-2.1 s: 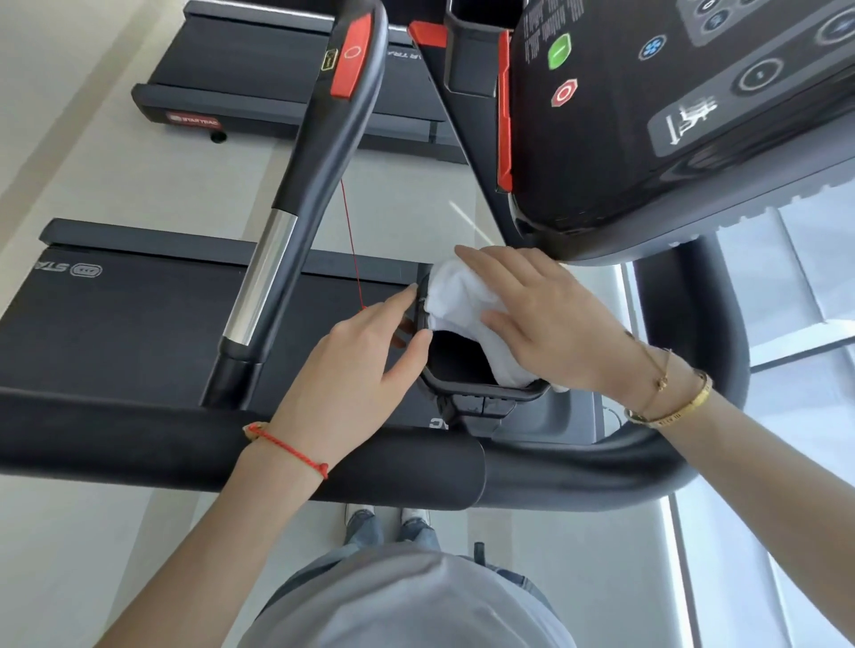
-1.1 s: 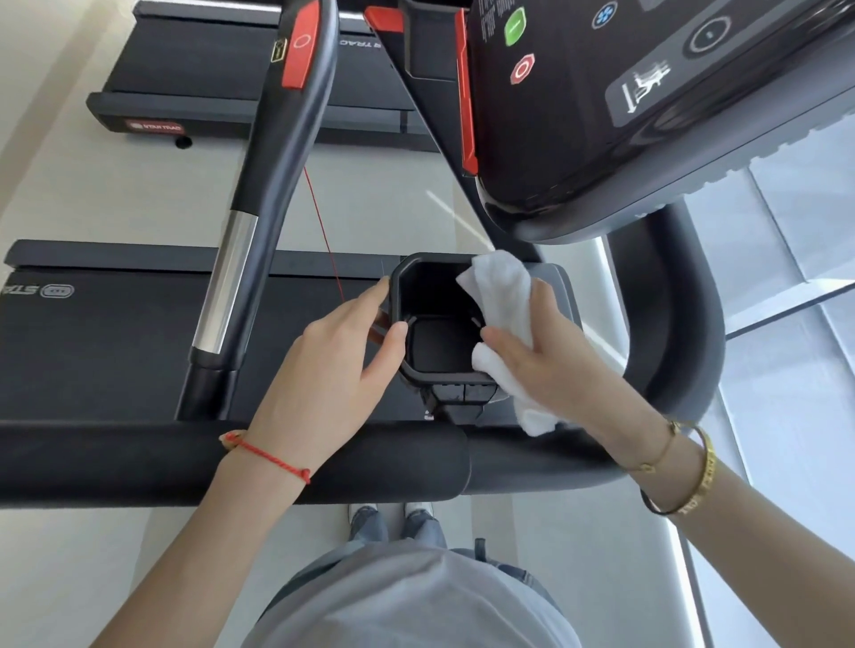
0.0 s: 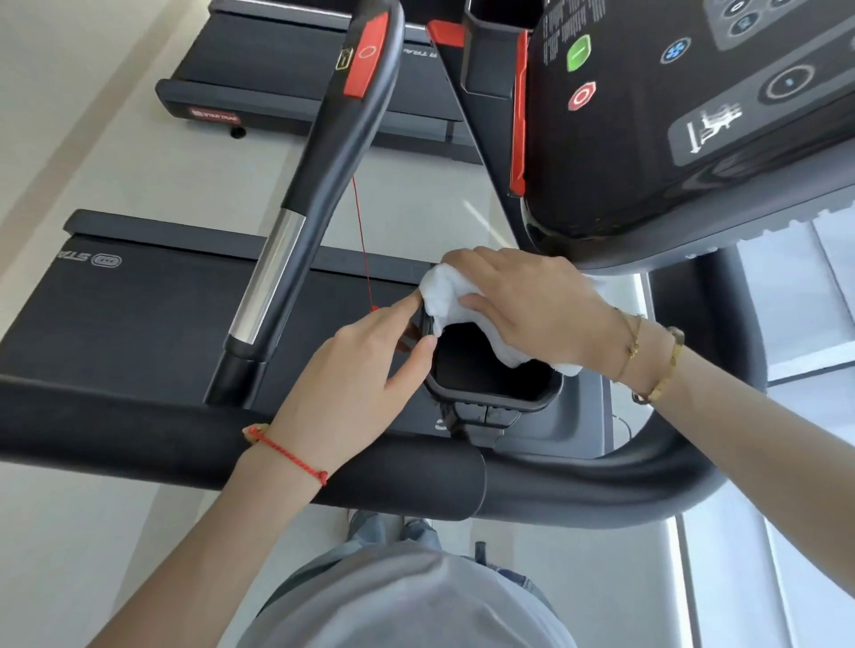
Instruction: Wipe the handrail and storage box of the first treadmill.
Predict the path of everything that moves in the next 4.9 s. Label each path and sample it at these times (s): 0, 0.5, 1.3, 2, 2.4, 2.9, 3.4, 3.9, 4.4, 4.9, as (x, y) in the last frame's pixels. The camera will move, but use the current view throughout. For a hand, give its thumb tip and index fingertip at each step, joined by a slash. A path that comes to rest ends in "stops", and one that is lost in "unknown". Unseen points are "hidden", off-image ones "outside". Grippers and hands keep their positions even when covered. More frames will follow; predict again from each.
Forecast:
white cleaning cloth: (468, 305) (484, 313) (533, 337) (513, 427) (506, 413) (493, 413) (434, 373) (487, 406) (523, 349) (517, 342)
left hand: (431, 338)/(434, 296) (431, 338)/(439, 286) (435, 336)/(435, 282) (411, 321)/(432, 294) (414, 337)/(429, 301) (411, 338)/(428, 303) (391, 346)/(408, 293) (405, 342)/(420, 298) (437, 335)/(434, 279) (438, 341)/(429, 273)
right hand: (467, 295)/(448, 259) (492, 296)/(468, 250) (519, 324)/(537, 329) (484, 449)/(470, 378) (499, 417)/(507, 393) (473, 412)/(500, 407) (431, 316)/(430, 305) (480, 404)/(481, 363) (522, 326)/(549, 278) (517, 328)/(520, 260)

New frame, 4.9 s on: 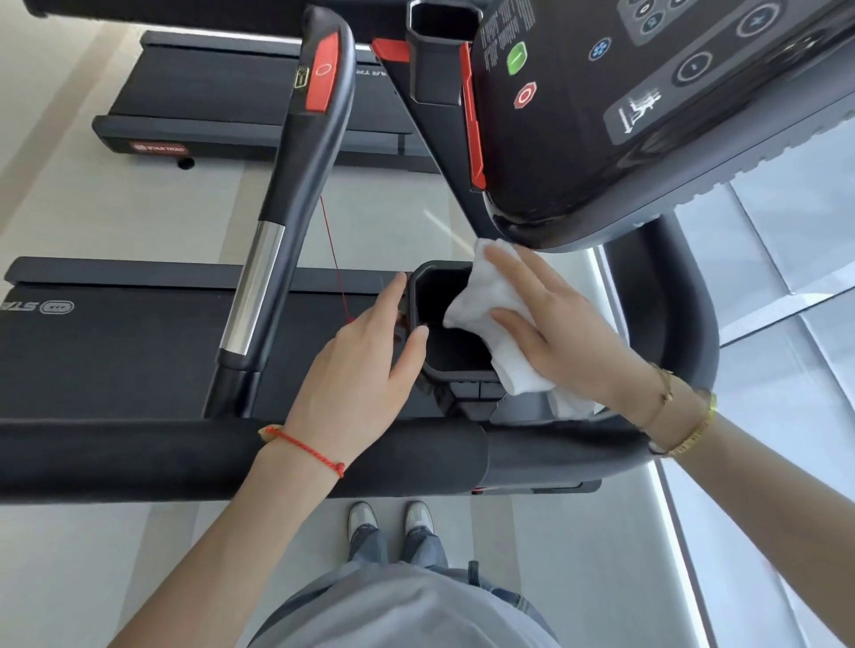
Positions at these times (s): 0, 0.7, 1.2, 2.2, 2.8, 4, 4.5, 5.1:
white cleaning cloth: (497, 321) (477, 298) (482, 301) (514, 324) (478, 300) (483, 303) (513, 371) (495, 379)
right hand: (496, 307)/(490, 246) (483, 295)/(455, 248) (491, 306)/(477, 241) (504, 342)/(513, 333) (509, 302)/(474, 240) (505, 318)/(479, 242) (524, 369)/(486, 314) (485, 376)/(501, 369)

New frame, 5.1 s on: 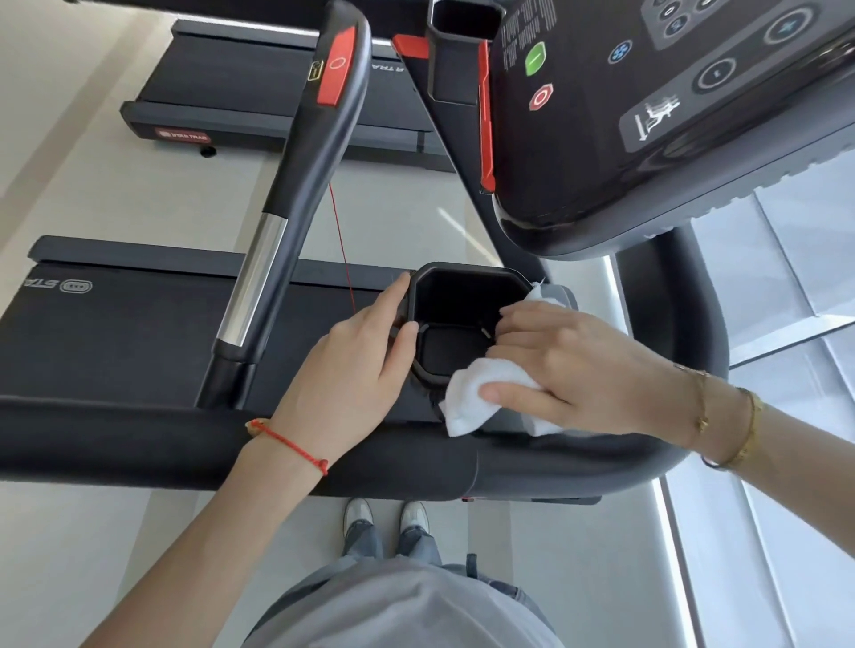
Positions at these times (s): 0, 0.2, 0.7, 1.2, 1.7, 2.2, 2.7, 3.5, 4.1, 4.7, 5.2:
white cleaning cloth: (492, 387) (501, 358) (494, 364) (512, 420) (437, 454) (435, 455) (338, 458) (390, 455) (283, 453) outside outside
left hand: (413, 325)/(411, 264) (410, 327)/(408, 266) (411, 326)/(410, 268) (387, 368)/(399, 319) (284, 422)/(313, 382) (233, 439)/(263, 413) (233, 435)/(259, 409) (233, 426)/(257, 412) (89, 426)/(119, 403) outside outside
right hand: (480, 383)/(499, 377) (488, 335)/(501, 330) (483, 344)/(492, 347) (531, 397)/(465, 409) (401, 460)/(412, 387) (392, 458)/(421, 401) (290, 474)/(325, 394) (346, 480)/(367, 410) (248, 432)/(288, 390) outside outside

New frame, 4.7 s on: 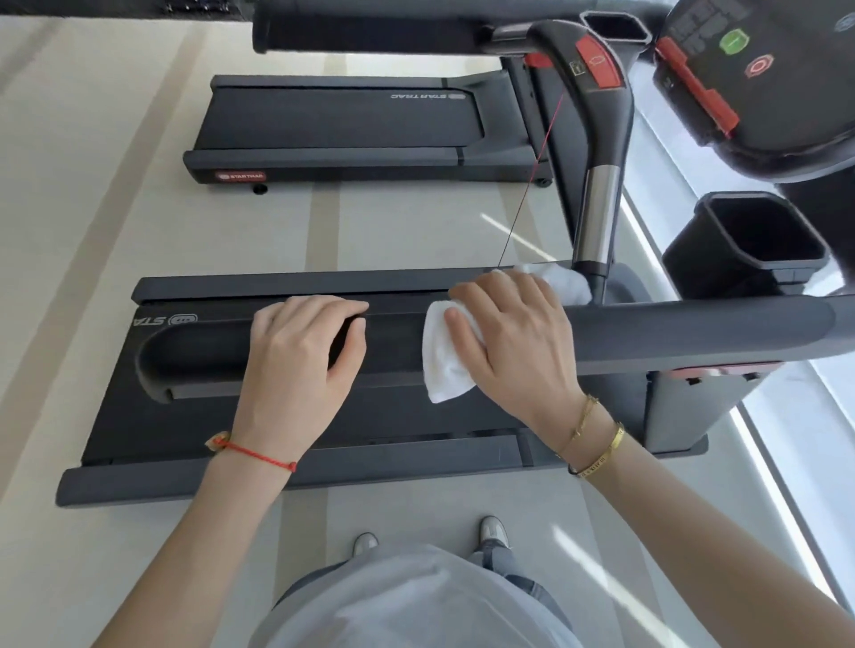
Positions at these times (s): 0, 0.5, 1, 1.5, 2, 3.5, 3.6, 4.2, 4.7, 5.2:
white cleaning cloth: (468, 337) (371, 348) (297, 345) (301, 349) (477, 340) (632, 333) (593, 337) (309, 350) (7, 420) outside
left hand: (354, 322)/(360, 313) (230, 324)/(248, 319) (202, 330)/(221, 318) (220, 326)/(241, 317) (397, 321)/(406, 313) (565, 326)/(563, 311) (538, 331)/(535, 314) (202, 353)/(208, 328) outside outside
right hand: (460, 301)/(467, 299) (357, 321)/(380, 302) (268, 336)/(305, 303) (285, 331)/(322, 296) (476, 326)/(497, 299) (630, 331)/(643, 296) (590, 333)/(603, 296) (292, 342)/(324, 299) outside/(13, 384) outside

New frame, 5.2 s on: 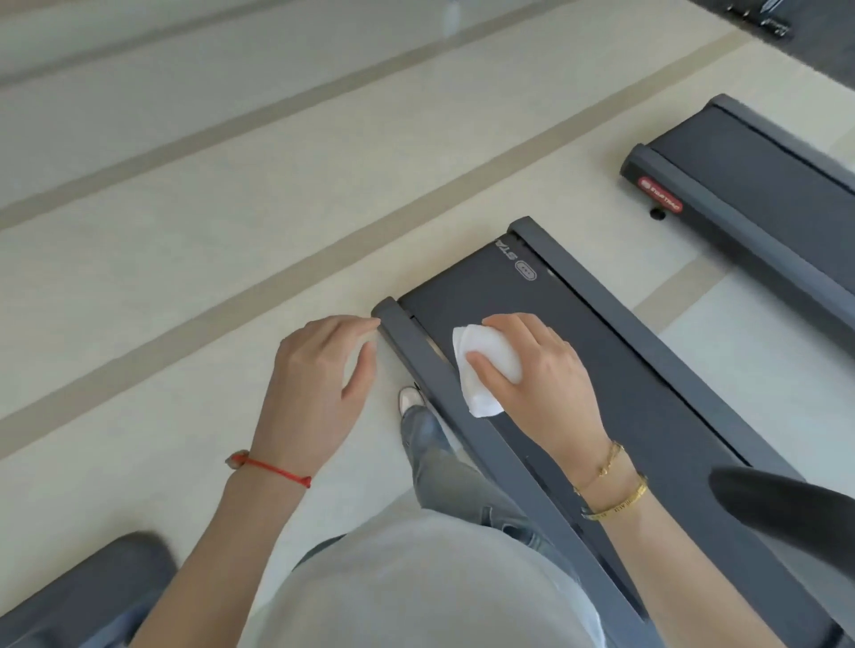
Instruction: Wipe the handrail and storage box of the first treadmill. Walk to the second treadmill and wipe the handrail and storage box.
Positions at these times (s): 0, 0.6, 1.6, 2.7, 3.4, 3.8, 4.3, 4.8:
white cleaning cloth: (486, 363) (366, 143) outside outside outside outside outside outside
left hand: (362, 349)/(373, 330) (246, 130)/(253, 122) outside outside outside outside outside outside
right hand: (476, 355)/(489, 330) (356, 135)/(364, 120) outside outside outside outside outside outside

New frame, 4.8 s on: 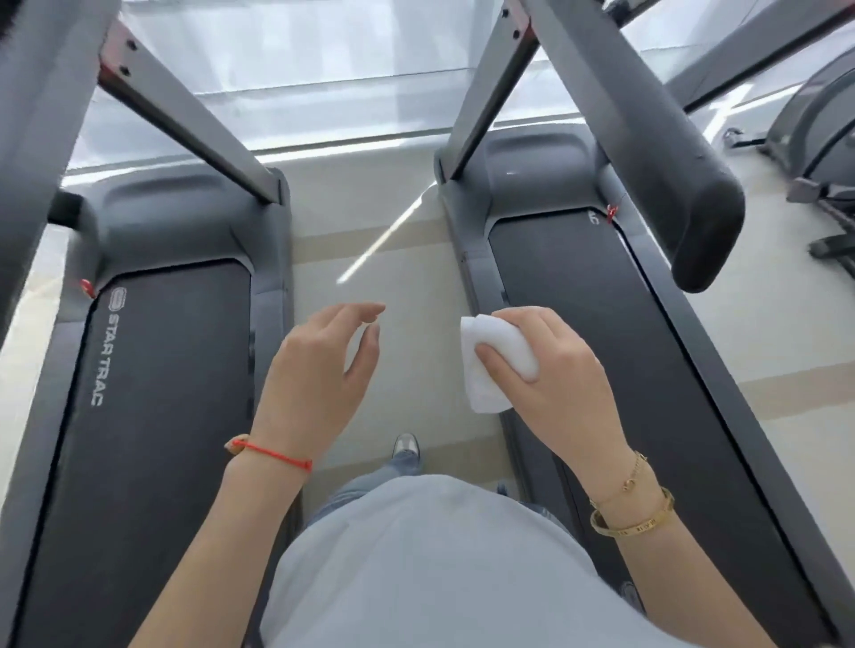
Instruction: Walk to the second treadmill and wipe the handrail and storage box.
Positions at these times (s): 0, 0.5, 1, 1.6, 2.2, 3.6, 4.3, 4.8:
white cleaning cloth: (496, 358) (570, 168) (760, 69) (650, 102) (644, 92) (724, 207) (667, 136) (594, 31)
left hand: (368, 331)/(376, 313) (503, 127)/(517, 122) (630, 54)/(644, 52) (635, 41)/(650, 44) (621, 50)/(633, 58) (688, 130)/(700, 142) (647, 60)/(663, 64) outside
right hand: (487, 345)/(496, 324) (564, 155)/(582, 140) (786, 37)/(808, 32) (652, 77)/(673, 92) (651, 77)/(666, 93) (741, 202)/(764, 210) (671, 107)/(699, 131) (604, 11)/(619, 27)

